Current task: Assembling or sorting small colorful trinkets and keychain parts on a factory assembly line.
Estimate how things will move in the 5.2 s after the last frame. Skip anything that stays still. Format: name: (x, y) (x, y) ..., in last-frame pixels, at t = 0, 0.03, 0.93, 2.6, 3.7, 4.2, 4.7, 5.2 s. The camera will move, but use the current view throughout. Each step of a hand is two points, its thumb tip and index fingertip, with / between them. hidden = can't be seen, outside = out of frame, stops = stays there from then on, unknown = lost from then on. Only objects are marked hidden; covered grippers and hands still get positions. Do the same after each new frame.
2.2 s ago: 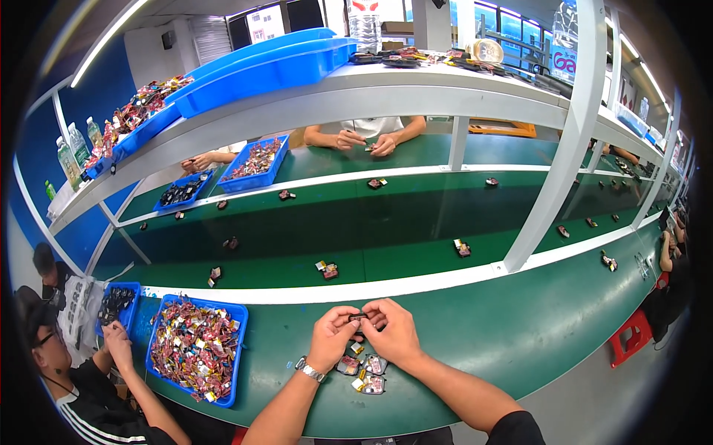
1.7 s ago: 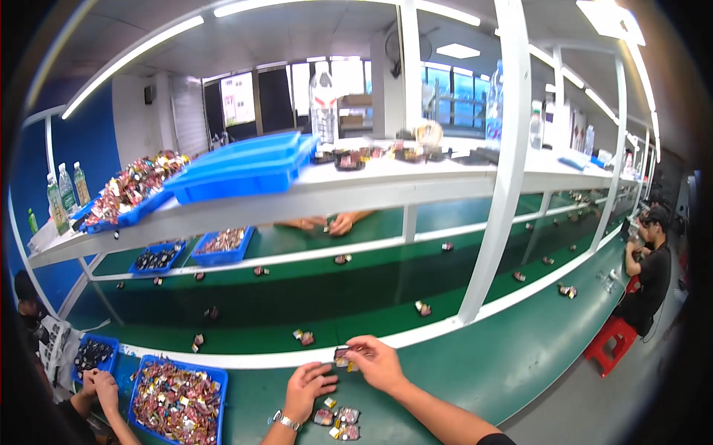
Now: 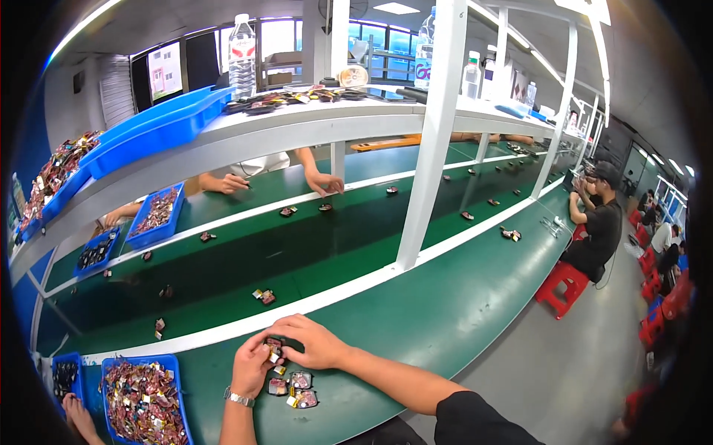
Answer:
small black casing with circuit board: (274, 347) (276, 345) (229, 347) (238, 345) (242, 344) (234, 343) stops
right hand: (283, 352)/(269, 329) (282, 351)/(270, 331) (276, 350)/(272, 342) (281, 356)/(278, 352) (275, 355)/(269, 348) (274, 349)/(266, 343) (274, 351)/(265, 343) (280, 349)/(272, 345)

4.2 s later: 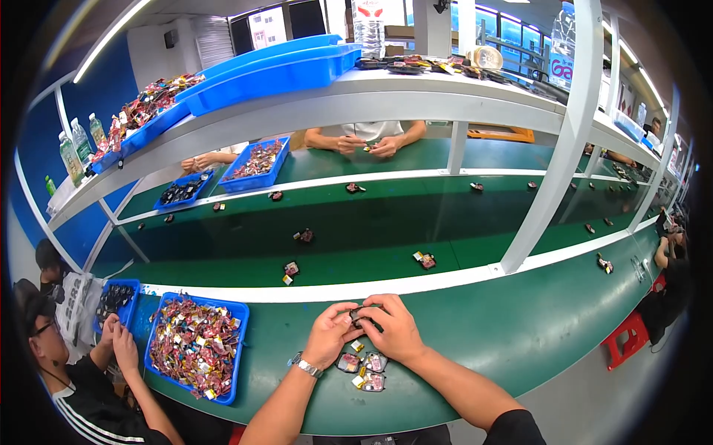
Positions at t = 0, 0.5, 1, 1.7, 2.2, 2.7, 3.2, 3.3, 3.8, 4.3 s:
small black casing with circuit board: (358, 316) (355, 317) (354, 318) (359, 319) (377, 279) (394, 264) stops
small black casing with circuit board: (427, 260) (427, 260) (427, 260) (427, 260) (427, 260) (463, 256) (362, 332) (350, 340) (344, 326) (344, 321)
left hand: (351, 317)/(355, 306) (351, 318)/(354, 305) (351, 318)/(356, 306) (352, 320)/(356, 308) (348, 312)/(348, 295) (352, 315)/(355, 303) (346, 311)/(363, 310) (357, 316)/(373, 314) (348, 317)/(356, 304) (351, 318)/(357, 307)
right hand: (365, 322)/(360, 314) (364, 324)/(360, 314) (372, 323)/(365, 318) (366, 323)/(363, 317) (371, 286)/(372, 272) (455, 264)/(475, 248) (384, 330)/(379, 300) (377, 335)/(368, 305) (361, 321)/(361, 308) (368, 323)/(364, 316)

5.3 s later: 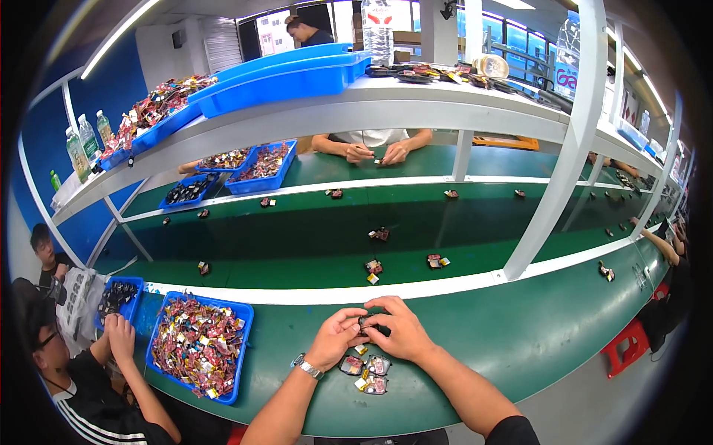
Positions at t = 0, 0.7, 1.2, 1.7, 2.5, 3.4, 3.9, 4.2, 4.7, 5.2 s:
small black casing with circuit board: (365, 324) (366, 321) (367, 318) (366, 318) (359, 322) (356, 321) (353, 311) (379, 270) (423, 261) (423, 261)
small black casing with circuit board: (373, 267) (373, 267) (373, 267) (373, 267) (373, 267) (373, 267) (373, 267) (373, 267) (444, 260) (389, 336)
right hand: (370, 331)/(368, 324) (368, 330)/(364, 322) (365, 330)/(361, 322) (365, 330)/(361, 321) (368, 328)/(363, 319) (367, 323)/(365, 318) (358, 320)/(358, 305) (374, 278)/(380, 261) (439, 268)/(462, 249) (397, 343)/(404, 312)

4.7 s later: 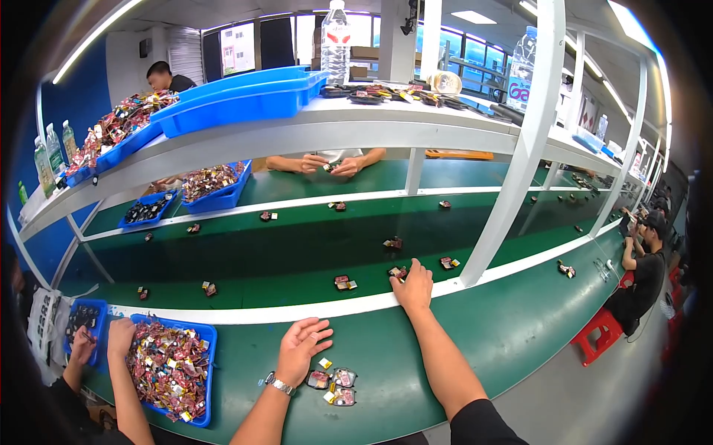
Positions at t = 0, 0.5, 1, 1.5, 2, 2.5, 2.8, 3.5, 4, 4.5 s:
small black casing with circuit board: (398, 273) (350, 348) (350, 354) (350, 354) hidden hidden hidden hidden hidden hidden
small black casing with circuit board: (394, 243) (394, 243) (406, 242) (337, 335) (325, 348) (302, 322) (297, 321) (313, 325) (326, 328) (323, 331)
left hand: (316, 333)/(317, 320) (315, 334)/(319, 323) (319, 336)/(323, 325) (317, 329)/(330, 327) (314, 331)/(322, 316) (321, 342)/(326, 328) (321, 340)/(326, 326) (321, 345)/(326, 332) stops
right hand: (394, 280)/(416, 261) (359, 355)/(363, 325) (405, 251)/(417, 232) (363, 334)/(354, 301) (335, 345)/(323, 325) (333, 347)/(332, 340) (334, 344)/(332, 337) (332, 350)/(331, 344) stops

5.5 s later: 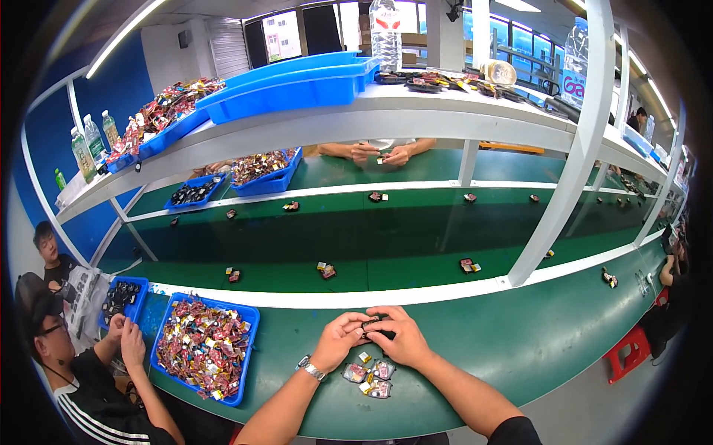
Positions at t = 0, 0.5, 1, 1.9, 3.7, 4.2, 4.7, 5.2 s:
small black casing with circuit board: (371, 324) (367, 323) (371, 320) (357, 322) (369, 326) (347, 333) (347, 331) (446, 270)
right hand: (371, 335)/(368, 328) (368, 337)/(364, 328) (370, 335)/(366, 326) (370, 332)/(366, 322) (369, 334)/(368, 324) (366, 337)/(363, 323) (372, 337)/(367, 323) (446, 269)/(451, 260)

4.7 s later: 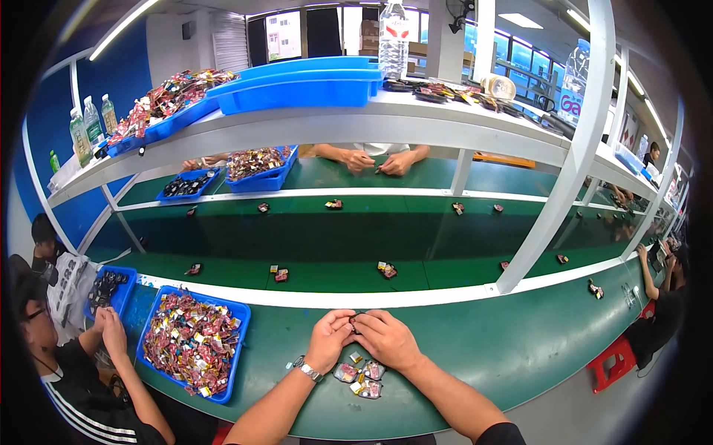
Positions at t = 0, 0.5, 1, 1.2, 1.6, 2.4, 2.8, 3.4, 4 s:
small black casing with circuit board: (355, 323) (444, 270) (466, 277) stops
small black casing with circuit board: (388, 270) (388, 270) (405, 282) (387, 322) (355, 342) (364, 331) (366, 330) (374, 332) (376, 326)
right hand: (362, 338)/(357, 323) (435, 274)/(440, 266) (395, 283)/(404, 268) (383, 313)/(386, 292) (357, 333)/(361, 321) (365, 334)/(360, 326) (365, 334)/(364, 329) (363, 338)/(362, 332) (357, 336)/(356, 330)

